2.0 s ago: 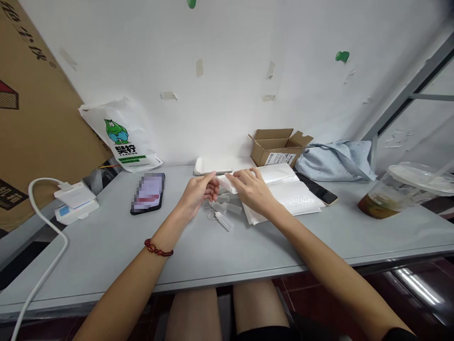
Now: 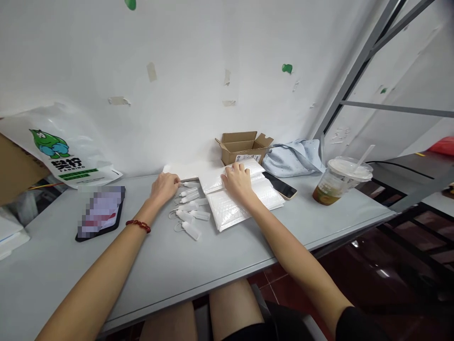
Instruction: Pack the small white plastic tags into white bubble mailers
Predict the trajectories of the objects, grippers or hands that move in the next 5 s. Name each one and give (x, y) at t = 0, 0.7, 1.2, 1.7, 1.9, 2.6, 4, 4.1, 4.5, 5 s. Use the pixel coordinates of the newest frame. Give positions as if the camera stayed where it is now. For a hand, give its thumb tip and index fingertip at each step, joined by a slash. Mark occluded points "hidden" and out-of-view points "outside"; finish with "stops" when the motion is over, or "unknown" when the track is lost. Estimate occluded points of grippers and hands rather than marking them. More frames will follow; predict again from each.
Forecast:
white bubble mailer: (192, 170) (189, 169) (140, 159) (215, 186) (210, 185) (211, 192) (228, 189) (227, 190) (217, 192) (226, 190)
small white plastic tag: (189, 207) (189, 207) (189, 207) hidden hidden hidden (179, 183) (178, 186) (191, 189) hidden
left hand: (179, 183)/(180, 184) (168, 174)/(171, 176) (120, 175)/(122, 169) (183, 190)/(185, 186) (172, 182)/(174, 180) (182, 192)/(182, 194) (167, 187)/(167, 190) (167, 185)/(166, 189) (182, 191)/(185, 190) (182, 205)/(181, 206)
right hand: (224, 175)/(227, 173) (225, 174)/(228, 173) (220, 177)/(224, 166) (205, 187)/(198, 178) (204, 189)/(194, 179) (198, 210)/(196, 174) (209, 193)/(206, 175) (207, 193)/(204, 176) (202, 198)/(198, 180) (208, 190)/(206, 174)

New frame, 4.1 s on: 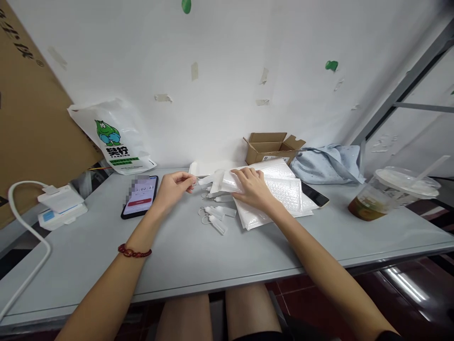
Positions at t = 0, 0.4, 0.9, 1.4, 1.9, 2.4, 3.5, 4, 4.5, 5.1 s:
white bubble mailer: (260, 189) (253, 191) (258, 190) (259, 189) (253, 191) (250, 185) (253, 175) (270, 185) (276, 195) (278, 196)
small white plastic tag: (205, 181) (217, 185) hidden hidden hidden hidden hidden hidden hidden hidden
small white plastic tag: (216, 193) (216, 193) (216, 193) (205, 178) (218, 189) hidden hidden hidden hidden hidden
left hand: (199, 179)/(196, 182) (213, 186)/(214, 185) (208, 199)/(206, 200) (195, 180)/(194, 182) (214, 192)/(216, 190) (207, 180)/(203, 174) (218, 186)/(221, 172) (238, 197)/(225, 215) (212, 185)/(215, 189) (190, 184)/(196, 176)
right hand: (233, 191)/(231, 173) (229, 195)/(226, 177) (234, 188)/(233, 172) (234, 189)/(233, 173) (228, 197)/(224, 181) (230, 188)/(225, 172) (241, 176)/(228, 178) (243, 176)/(241, 182) (240, 185)/(250, 190) (242, 175)/(246, 181)

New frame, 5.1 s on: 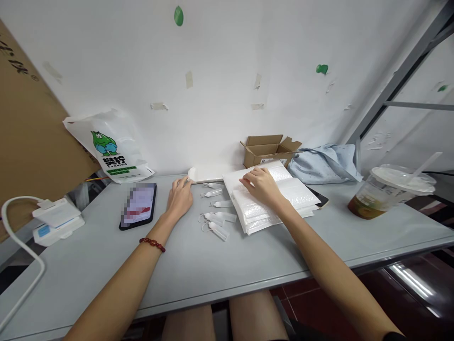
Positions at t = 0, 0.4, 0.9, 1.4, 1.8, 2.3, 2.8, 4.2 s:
white bubble mailer: (212, 172) (212, 172) (210, 168) (211, 177) (188, 159) (239, 179) (250, 186) (260, 184)
left hand: (189, 190)/(194, 182) (191, 190)/(196, 178) (183, 177)/(183, 171) (189, 186)/(189, 184) (166, 178)/(163, 175) (208, 189)/(209, 189) (217, 200)/(216, 203) (202, 196)/(203, 199)
right hand: (241, 179)/(244, 185) (240, 179)/(245, 187) (240, 180)/(245, 187) (240, 180)/(245, 188) (241, 177)/(241, 176) (224, 210)/(224, 172) (229, 209)/(222, 177) (234, 191)/(234, 176)

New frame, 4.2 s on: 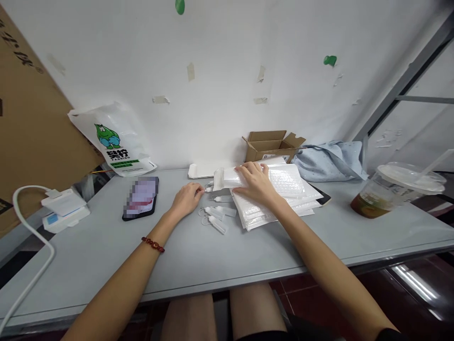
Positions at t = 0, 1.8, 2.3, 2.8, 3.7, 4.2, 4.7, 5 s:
white bubble mailer: (261, 180) (260, 181) (260, 181) (255, 184) (259, 180) (257, 180) (253, 181) (251, 181)
small white plastic tag: hidden hidden (212, 184) (200, 183) (222, 187) hidden hidden hidden
left hand: (203, 191)/(204, 194) (195, 188)/(199, 188) (204, 191)/(211, 188) (194, 177)/(192, 178) (218, 186)/(219, 181) (218, 189)/(219, 188) stops

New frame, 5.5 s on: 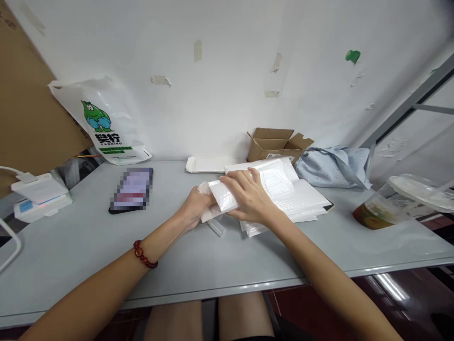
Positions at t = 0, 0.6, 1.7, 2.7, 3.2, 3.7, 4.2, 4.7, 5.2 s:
white bubble mailer: (250, 186) (249, 175) (262, 183) (267, 174) stops
white bubble mailer: (212, 164) (212, 164) (212, 164) (212, 164) (212, 164) (212, 164) (209, 165) (207, 168) (200, 146)
left hand: (226, 196)/(222, 193) (213, 179)/(216, 177) (226, 191)/(232, 186) (228, 186)/(229, 175) (185, 178)/(193, 173) (185, 181)/(193, 173) (181, 177)/(188, 165) (179, 177)/(181, 166) (167, 162)/(172, 164)
right hand: (223, 207)/(219, 181) (243, 186)/(223, 177) (242, 180)/(236, 187) (242, 178)/(246, 174) (242, 181)/(245, 172) stops

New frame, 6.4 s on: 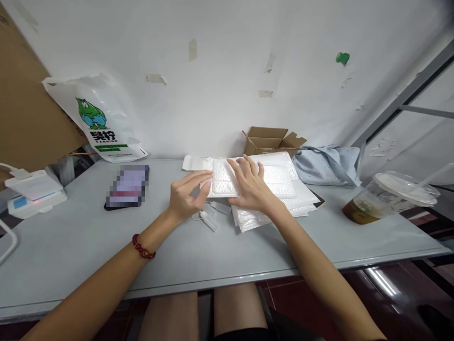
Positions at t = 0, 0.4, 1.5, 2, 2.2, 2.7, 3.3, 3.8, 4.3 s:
white bubble mailer: (248, 180) (250, 175) (258, 176) (254, 177) (254, 173) (255, 173) (255, 174) (253, 177) (251, 180)
small white plastic tag: (217, 194) (217, 194) (199, 168) (211, 176) hidden hidden hidden hidden hidden
small white plastic tag: (208, 209) (208, 209) (208, 209) (208, 209) (208, 209) (208, 209) (198, 170) (208, 177) hidden
small white plastic tag: (209, 221) (209, 221) (209, 221) (209, 221) (209, 221) (209, 221) (194, 220) (193, 233) (193, 233)
left hand: (209, 183)/(215, 178) (209, 175)/(208, 172) (184, 168)/(180, 172) (205, 175)/(208, 177) (200, 190)/(200, 192) (197, 207)/(197, 208) (181, 175)/(180, 177) (198, 178)/(197, 181) (211, 182)/(214, 181)
right hand: (227, 198)/(228, 162) (228, 185)/(230, 159) (234, 180)/(238, 157) (231, 180)/(236, 159) (235, 177)/(240, 156) (235, 177)/(240, 157) (235, 177)/(239, 158) (232, 179)/(235, 161) (228, 183)/(229, 166)

